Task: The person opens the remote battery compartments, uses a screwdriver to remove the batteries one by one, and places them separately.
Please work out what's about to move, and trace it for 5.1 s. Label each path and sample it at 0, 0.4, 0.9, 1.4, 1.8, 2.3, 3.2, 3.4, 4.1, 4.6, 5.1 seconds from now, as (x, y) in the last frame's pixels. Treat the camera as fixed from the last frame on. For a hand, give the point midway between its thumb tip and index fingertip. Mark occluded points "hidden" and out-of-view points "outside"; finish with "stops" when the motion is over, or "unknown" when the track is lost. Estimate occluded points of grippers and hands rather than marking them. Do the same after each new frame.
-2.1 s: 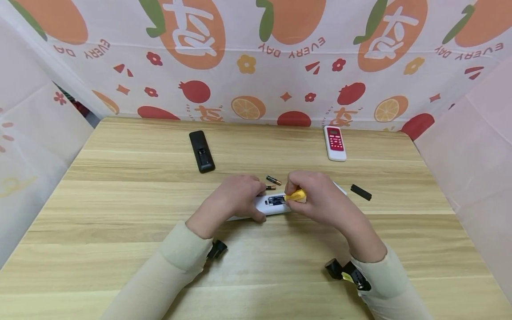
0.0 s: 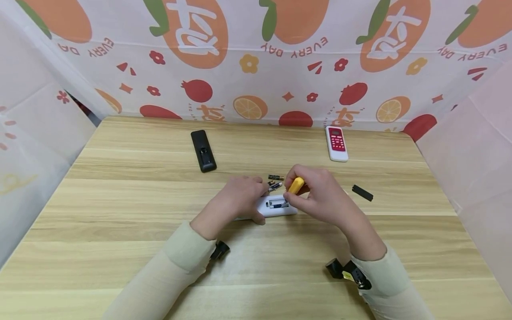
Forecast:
yellow-handled screwdriver: (294, 189) (293, 189) (291, 191) (296, 211) (296, 205) (296, 203) (297, 201) (299, 198) (300, 198) (298, 196) (301, 191)
blue and silver battery: (278, 205) (278, 205) (278, 205) (276, 204) (276, 203) (276, 201) (285, 194) (286, 193) (278, 199) (275, 190) (275, 190)
right hand: (273, 192) (272, 192) (270, 195) (276, 214) (275, 209) (274, 206) (276, 203) (279, 200) (279, 201) (278, 198) (283, 193)

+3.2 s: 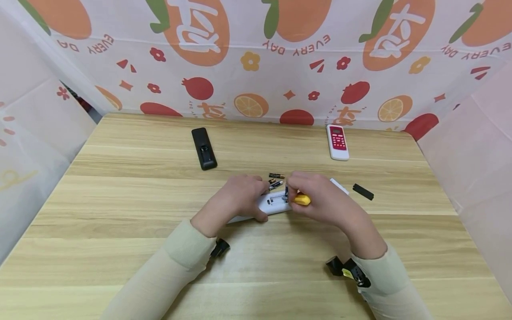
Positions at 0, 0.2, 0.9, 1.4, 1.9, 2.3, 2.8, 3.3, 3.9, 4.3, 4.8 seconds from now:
yellow-handled screwdriver: (298, 200) (301, 197) (301, 197) (300, 195) (302, 191) (322, 167) (348, 158) (348, 158) (357, 158) (361, 160) (372, 160)
long white remote: (261, 207) (261, 207) (261, 207) (261, 208) (261, 207) (258, 196) (260, 157) (256, 141) (252, 145) stops
blue and silver battery: (286, 193) (287, 192) (279, 199) (276, 189) stops
left hand: (252, 210) (253, 209) (253, 210) (253, 209) (253, 208) (247, 197) (250, 160) (247, 142) (243, 145) (259, 147) (334, 170)
right hand: (277, 202) (280, 199) (280, 200) (279, 198) (284, 193) (312, 162) (341, 137) (332, 138) (339, 140) (343, 140) (353, 145)

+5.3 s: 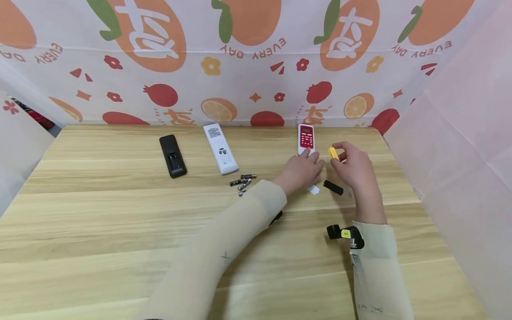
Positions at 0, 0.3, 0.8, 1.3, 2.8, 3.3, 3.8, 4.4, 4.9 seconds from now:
yellow-handled screwdriver: (338, 165) (334, 175) (322, 182) (321, 187) (320, 194) stops
white remote with red face: (306, 141) (301, 142) (294, 148) (292, 151) (273, 158) (273, 160) (261, 175) (251, 178) (247, 178)
square white battery cover: hidden hidden hidden hidden (291, 176) (294, 173) (282, 179) (272, 179) (274, 180)
left hand: (310, 170) (301, 165) (285, 162) (283, 154) (257, 148) (251, 152) (254, 177) (250, 181) (244, 182)
right hand: (321, 153) (313, 161) (302, 169) (300, 173) (276, 158) (278, 160) (264, 165) (252, 172) (252, 172)

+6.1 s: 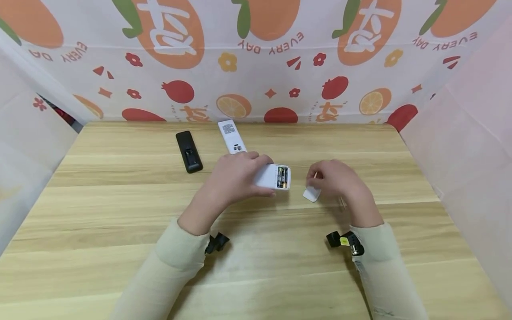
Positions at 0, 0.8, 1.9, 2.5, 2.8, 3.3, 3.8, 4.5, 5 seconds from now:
yellow-handled screwdriver: (335, 187) (333, 184) (267, 176) (259, 180) (253, 182) (245, 191) (262, 179) (255, 182) (260, 179)
white remote with red face: (261, 175) (246, 200) (242, 204) (243, 205) stops
black and gold battery: (285, 177) (261, 202) (261, 202) (261, 202) (261, 202) (261, 201) (261, 200) (263, 200) hidden
black and gold battery: (280, 177) (258, 202) stops
left hand: (260, 182) (241, 204) (238, 206) (236, 206) (238, 206) (237, 210) (241, 206) stops
right hand: (296, 184) (311, 170) (259, 164) (248, 175) (239, 182) (229, 194) (250, 173) (241, 182) (247, 174)

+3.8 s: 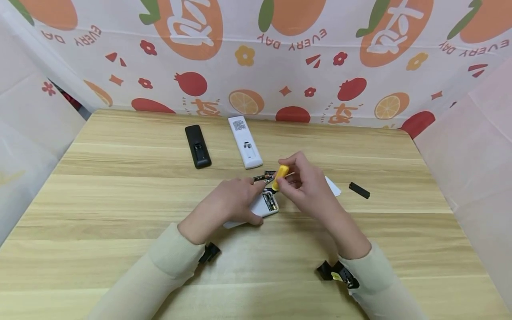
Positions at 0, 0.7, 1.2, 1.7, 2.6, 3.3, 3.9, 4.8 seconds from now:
yellow-handled screwdriver: (278, 180) (272, 183) (277, 181) (276, 181) (271, 185) (257, 207) (258, 205) (330, 151)
white remote with red face: (251, 209) (252, 209) (252, 208) (251, 208) (251, 208) (249, 210) (249, 211) (265, 192)
black and gold battery: (273, 202) (275, 202) hidden hidden hidden hidden hidden (294, 191)
left hand: (250, 206) (251, 206) (248, 206) (247, 206) (248, 205) (248, 205) (247, 208) (257, 195)
right hand: (264, 174) (254, 182) (262, 174) (263, 174) (257, 180) (237, 210) (241, 207) (316, 141)

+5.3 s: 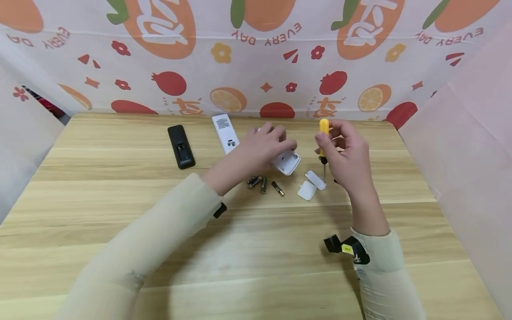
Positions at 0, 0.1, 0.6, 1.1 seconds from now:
white remote with red face: (278, 153) (283, 149) (288, 141) (286, 143)
left hand: (272, 158) (276, 153) (283, 148) (281, 149)

